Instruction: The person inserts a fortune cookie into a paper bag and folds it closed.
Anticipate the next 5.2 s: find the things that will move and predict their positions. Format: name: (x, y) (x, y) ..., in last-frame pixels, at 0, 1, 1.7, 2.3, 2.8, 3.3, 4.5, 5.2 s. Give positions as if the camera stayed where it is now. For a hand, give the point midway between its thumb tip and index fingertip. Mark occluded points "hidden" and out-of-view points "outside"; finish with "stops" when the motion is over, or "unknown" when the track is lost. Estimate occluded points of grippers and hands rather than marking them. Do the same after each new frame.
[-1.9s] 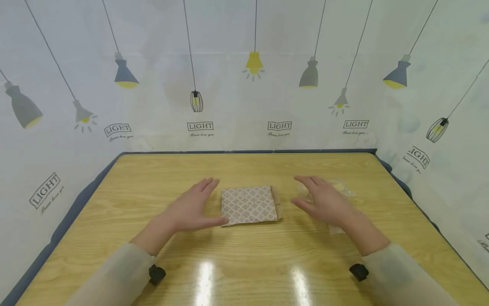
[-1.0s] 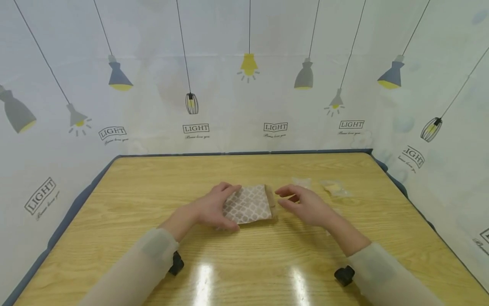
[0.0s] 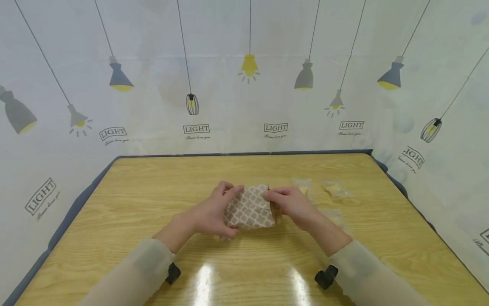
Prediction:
patterned brown paper bag: (250, 207) (245, 200) (244, 200) (243, 202) (243, 202) (244, 202) stops
wrapped fortune cookie: (335, 218) (335, 218) (335, 218) (332, 224) (312, 205) (285, 193) (270, 195) hidden
right hand: (263, 195) (278, 192) (335, 211) (326, 217) (314, 200) (291, 187) (273, 191) (267, 193)

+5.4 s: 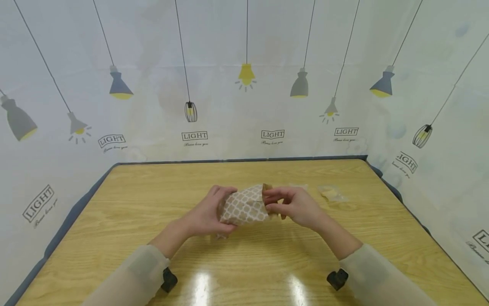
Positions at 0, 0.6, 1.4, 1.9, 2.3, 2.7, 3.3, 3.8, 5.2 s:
wrapped fortune cookie: (331, 194) (331, 194) (331, 194) (329, 196) (335, 203) (326, 202) (296, 201) (277, 199) (269, 202)
right hand: (265, 199) (311, 189) (328, 187) (327, 194) (328, 198) (322, 195) (295, 193) (279, 194) (273, 197)

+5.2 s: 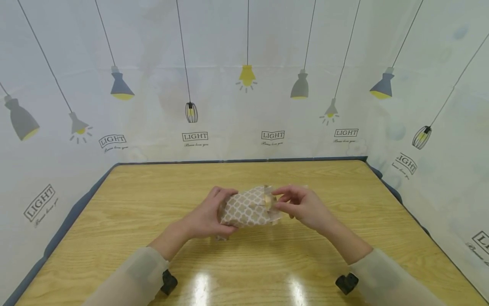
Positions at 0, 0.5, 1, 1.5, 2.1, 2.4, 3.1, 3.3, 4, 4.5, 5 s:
wrapped fortune cookie: (301, 197) (301, 197) (301, 197) (301, 197) (301, 197) (299, 197) (302, 197) (299, 196) (284, 201) (278, 204) (281, 196)
right hand: (273, 197) (271, 199) (267, 200) (284, 193) (304, 190) (299, 191) (300, 191) (300, 190) (286, 192) (279, 194) (282, 188)

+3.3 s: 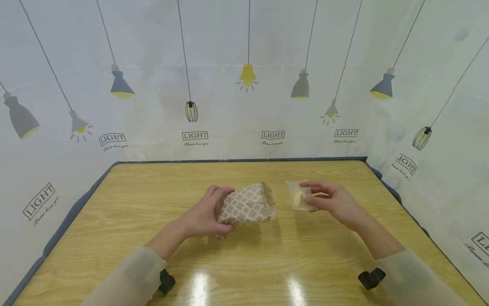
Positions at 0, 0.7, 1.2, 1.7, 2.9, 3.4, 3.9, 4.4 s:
wrapped fortune cookie: (300, 196) (284, 201) (279, 204) (282, 196) (282, 199) (283, 200) (275, 202) (275, 203)
right hand: (300, 190) (286, 192) (280, 194) (283, 188) (286, 189) (286, 190) (277, 192) (278, 192)

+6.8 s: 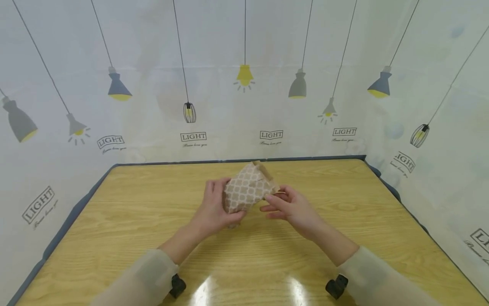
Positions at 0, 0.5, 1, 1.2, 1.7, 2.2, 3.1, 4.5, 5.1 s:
patterned brown paper bag: (248, 189) (256, 192) (253, 198) (253, 199) (253, 199) (253, 201) (252, 201) (253, 205) (252, 208)
wrapped fortune cookie: hidden (265, 178) (259, 184) (258, 184) (257, 185) hidden hidden hidden hidden
left hand: (239, 194) (242, 188) (239, 185) (237, 180) (244, 185) stops
right hand: (266, 191) (269, 184) (268, 184) (270, 179) (265, 186) (266, 189) (264, 190) (260, 186) (261, 187)

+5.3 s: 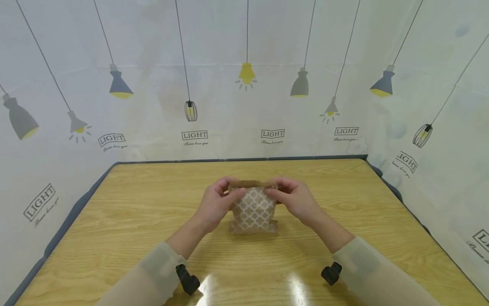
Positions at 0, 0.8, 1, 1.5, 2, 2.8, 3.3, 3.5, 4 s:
patterned brown paper bag: (254, 208) (254, 220) (254, 220) (253, 217) (254, 220) (255, 218) (255, 216) (255, 219) (255, 214)

